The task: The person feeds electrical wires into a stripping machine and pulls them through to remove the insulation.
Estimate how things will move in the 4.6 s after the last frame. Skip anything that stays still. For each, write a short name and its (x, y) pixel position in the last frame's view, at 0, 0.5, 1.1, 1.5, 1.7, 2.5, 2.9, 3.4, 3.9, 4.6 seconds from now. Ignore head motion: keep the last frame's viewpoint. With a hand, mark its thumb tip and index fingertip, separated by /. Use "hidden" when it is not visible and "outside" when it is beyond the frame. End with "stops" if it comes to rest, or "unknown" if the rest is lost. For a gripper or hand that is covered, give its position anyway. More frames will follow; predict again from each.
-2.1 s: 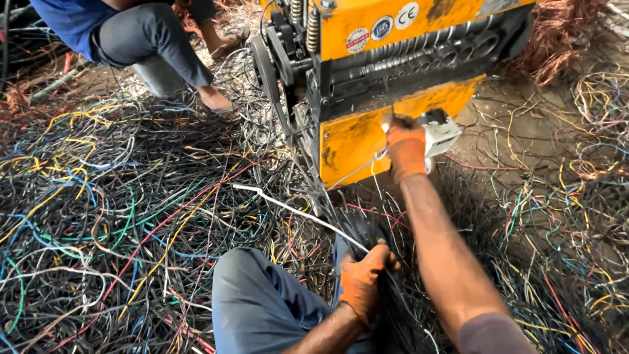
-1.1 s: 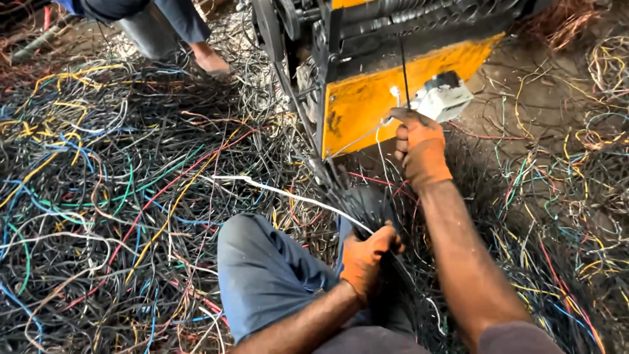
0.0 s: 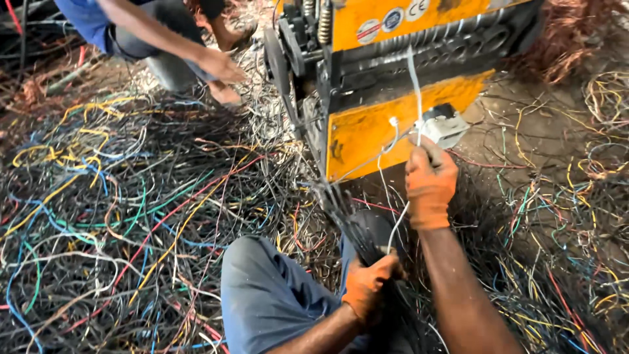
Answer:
bundle of black wires: (378, 270) (381, 270) (379, 266) (378, 263) (386, 258) (383, 264) (382, 263) (385, 253) stops
white wire: (417, 148) (415, 153) (402, 171) (404, 106) (409, 72) hidden hidden hidden hidden hidden
black wire: hidden hidden hidden hidden (341, 150) (402, 131) (405, 130) (400, 132) (401, 137) (415, 120)
left hand: (395, 260)/(396, 267) (394, 257)/(394, 252) (394, 255)/(397, 256) (395, 254)/(399, 247) (401, 257)/(405, 259) (391, 258)/(391, 245) (386, 257)/(393, 248) (393, 245)/(396, 238) (397, 239)/(397, 241) (401, 243)/(403, 236)
right hand: (414, 152)/(410, 139) (413, 154)/(409, 148) (400, 117)/(397, 115) (399, 124)/(405, 117) (353, 149)/(357, 143) (393, 119)/(394, 122) (395, 118)/(395, 120) (395, 98)/(395, 105) (393, 117)/(393, 118) (418, 139)/(409, 138)

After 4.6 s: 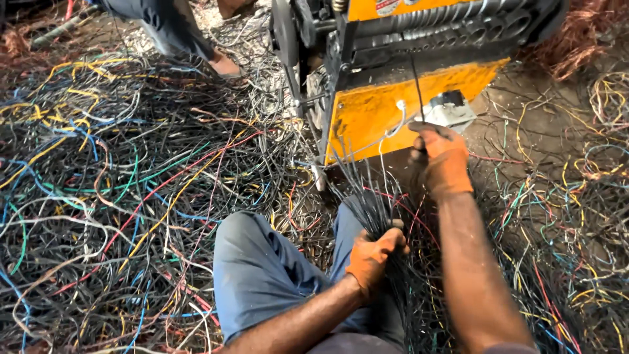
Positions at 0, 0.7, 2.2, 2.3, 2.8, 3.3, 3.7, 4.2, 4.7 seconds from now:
bundle of black wires: (385, 238) (355, 281) stops
grey wire: hidden (482, 196) (415, 127) (416, 127) (426, 127) (424, 131) (424, 128) (415, 128) (418, 115)
left hand: (398, 232)/(401, 225) (359, 274)/(384, 278) (352, 283)/(376, 272) (354, 283)/(376, 271) (349, 282)/(374, 273) (353, 284)/(376, 271) (355, 283)/(376, 271) (356, 284)/(377, 272) (353, 274)/(375, 273)
right hand: (422, 128)/(412, 126) (578, 124)/(576, 115) (416, 129)/(410, 121) (418, 129)/(411, 122) (430, 129)/(422, 119) (427, 134)/(421, 122) (428, 128)/(420, 117) (419, 127)/(412, 120) (418, 121)/(418, 107)

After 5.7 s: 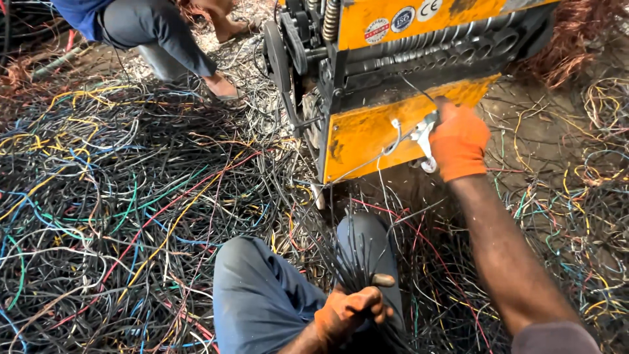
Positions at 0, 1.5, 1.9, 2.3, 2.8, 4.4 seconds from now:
bundle of black wires: (360, 293) (371, 291) (376, 284) (379, 278) (386, 275) (403, 273)
black wire: hidden (392, 208) (398, 171) (392, 161) (408, 155) hidden
left hand: (365, 298)/(386, 285) (386, 295)/(393, 284) (389, 297)/(390, 300) (392, 280)/(401, 266) (399, 274)/(405, 261) (415, 262)/(425, 258)
right hand: (440, 120)/(438, 101) (393, 179)/(378, 170) (402, 169)/(394, 157) (396, 164)/(391, 150) (417, 156)/(413, 148) unknown

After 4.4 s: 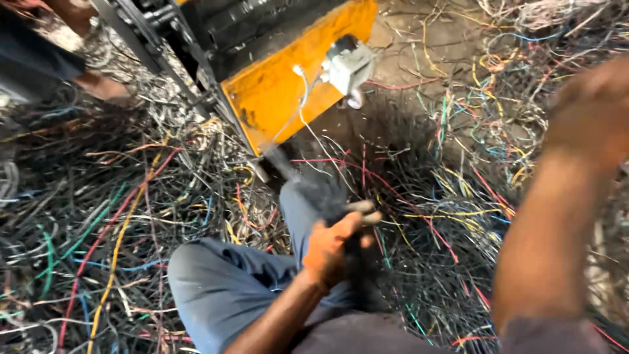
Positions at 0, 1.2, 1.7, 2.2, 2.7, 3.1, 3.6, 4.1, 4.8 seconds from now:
bundle of black wires: (346, 228) (336, 226) (323, 231) (320, 235) (322, 235) (321, 234) (320, 235) (324, 226) (328, 223)
black wire: hidden (354, 154) (320, 51) (316, 48) (317, 43) (322, 85) hidden hidden hidden
left hand: (352, 215)/(364, 206) (342, 216)/(353, 216) (332, 221)/(343, 210) (329, 221)/(340, 211) (330, 222)/(340, 211) (330, 222)/(340, 210) (330, 222)/(339, 211) (336, 217)/(347, 208) (343, 212)/(349, 204)

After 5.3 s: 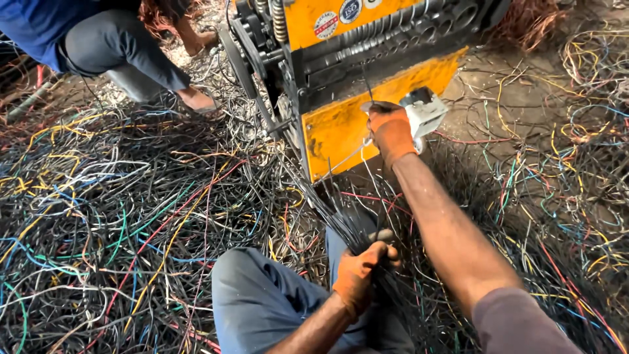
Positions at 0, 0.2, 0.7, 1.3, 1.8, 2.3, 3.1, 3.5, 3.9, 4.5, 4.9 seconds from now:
bundle of black wires: (368, 254) (366, 252) (366, 251) (372, 253) (381, 269) (369, 253) (371, 254) (372, 253) (375, 250) stops
black wire: (372, 103) (375, 99) (378, 133) hidden hidden hidden hidden hidden hidden hidden hidden
black wire: hidden hidden hidden (341, 192) (304, 173) (372, 112) (382, 122) (381, 110) (378, 100) (394, 152) hidden
left hand: (382, 245)/(387, 234) (380, 245)/(385, 236) (379, 244)/(383, 236) (385, 247)/(388, 249) (383, 247)/(381, 252) (382, 241)/(387, 238) stops
right hand: (372, 110)/(365, 109) (374, 104)/(372, 110) (371, 96)/(365, 97) (341, 194)/(345, 202) (289, 177)/(294, 162) (368, 107)/(357, 110) (376, 77)/(364, 80) (373, 88)/(371, 89) (365, 77)/(366, 81) (380, 129)/(378, 137) (378, 179)/(374, 188)

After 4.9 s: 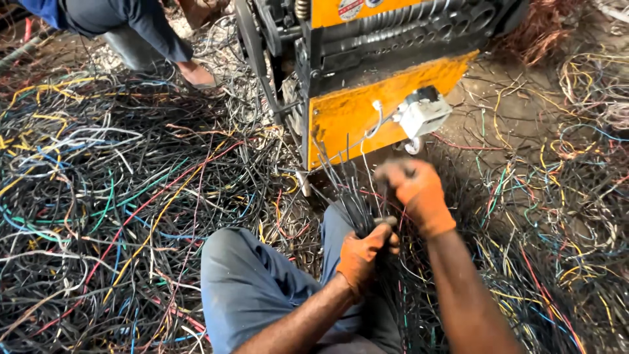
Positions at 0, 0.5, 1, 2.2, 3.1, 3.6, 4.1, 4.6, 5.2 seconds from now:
black wire: (383, 187) (385, 120) (389, 97) (396, 97) hidden hidden hidden hidden hidden
black wire: hidden hidden hidden hidden hidden (388, 153) (384, 91) (382, 87) (385, 102)
left hand: (389, 225)/(394, 227) (388, 222)/(391, 220) (387, 219)/(390, 220) (388, 220)/(394, 218) (371, 225)/(373, 223) (382, 222)/(388, 230) (383, 227)/(388, 225) (377, 232)/(390, 224) (387, 218)/(392, 222)
right hand: (388, 168)/(383, 178) (384, 125)/(375, 124) (388, 95)/(378, 96) (385, 104)/(388, 105) (455, 206)/(451, 191) (387, 152)/(375, 151) (384, 92)/(377, 92) (382, 85)/(376, 89) (380, 101)/(375, 103)

